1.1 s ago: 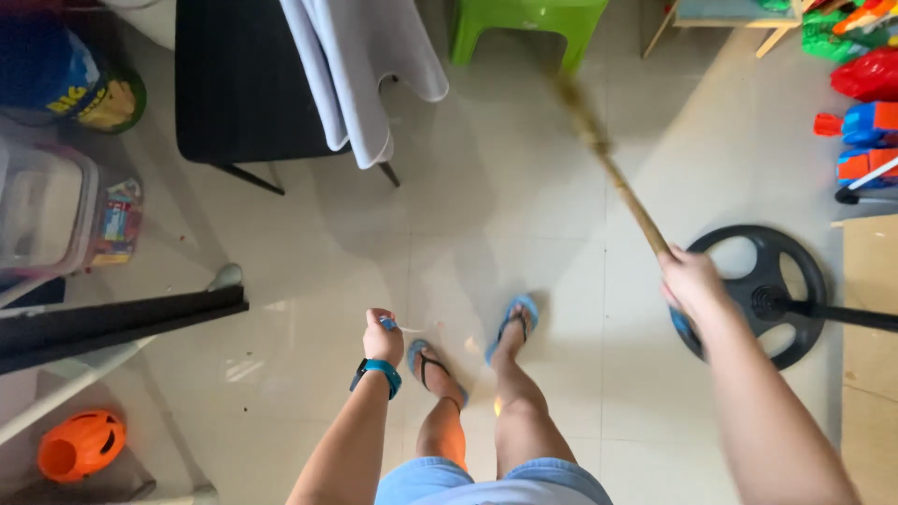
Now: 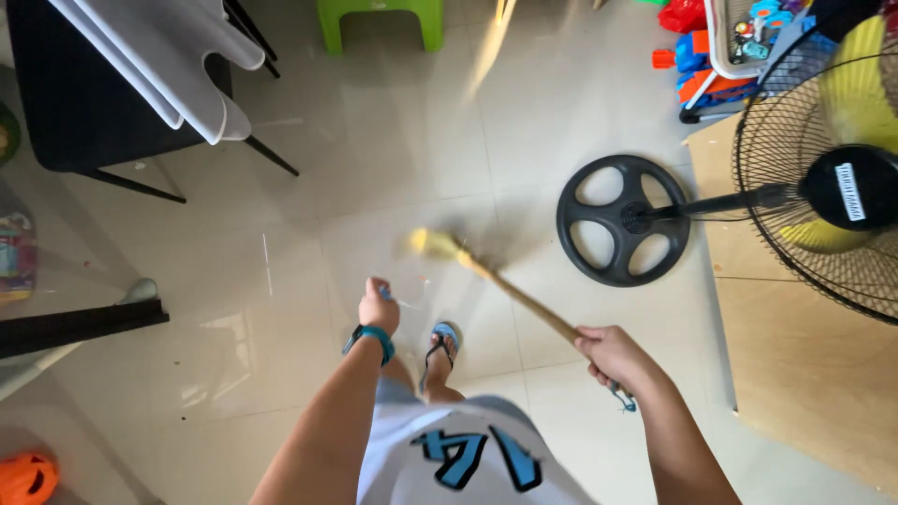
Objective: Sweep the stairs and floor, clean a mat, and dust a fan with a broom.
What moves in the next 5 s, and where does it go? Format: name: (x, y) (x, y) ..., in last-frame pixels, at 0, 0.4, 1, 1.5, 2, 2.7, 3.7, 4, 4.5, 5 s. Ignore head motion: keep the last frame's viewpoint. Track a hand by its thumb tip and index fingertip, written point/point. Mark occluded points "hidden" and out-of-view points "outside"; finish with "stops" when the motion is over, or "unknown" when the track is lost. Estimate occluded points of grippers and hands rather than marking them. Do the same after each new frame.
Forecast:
straw broom with wooden handle: (491, 276) (493, 125) (548, 38) (648, 2) outside (680, 29) (596, 147) (560, 126) (536, 152) (564, 367)
small blue toy: (384, 293) (421, 186) (502, 8) outside outside hidden hidden hidden hidden hidden
left hand: (385, 298)/(384, 283) (423, 193)/(421, 177) (506, 25)/(504, 10) outside outside outside (588, 91)/(587, 94) (564, 117)/(558, 118) (538, 165)/(542, 165) (611, 174)/(612, 177)
right hand: (579, 341)/(575, 329) (534, 225)/(528, 230) (536, 73)/(542, 73) outside/(632, 5) outside (661, 26)/(659, 25) (548, 81)/(546, 77) (500, 123)/(494, 119) (453, 137)/(453, 145) (520, 301)/(518, 297)

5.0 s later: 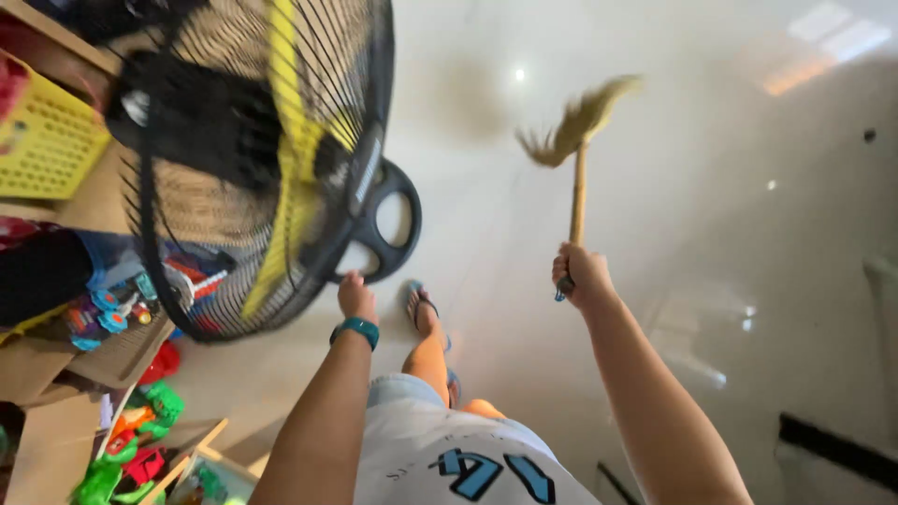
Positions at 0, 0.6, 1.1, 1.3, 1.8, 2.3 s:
straw broom with wooden handle: (581, 168) (488, 127) (364, 73) (294, 42) (181, 248) (218, 290)
black standing fan with yellow blades: (281, 161) (341, 177) (302, 184) (248, 254) (202, 407) (200, 398)
left hand: (364, 275)/(358, 270) (267, 319)/(277, 287) (236, 387)/(226, 344) (215, 480)/(197, 438) outside outside
right hand: (563, 245)/(563, 250) (412, 8)/(388, 21) outside/(299, 39) (296, 81)/(261, 115) (193, 261)/(162, 301) (243, 279)/(243, 307)

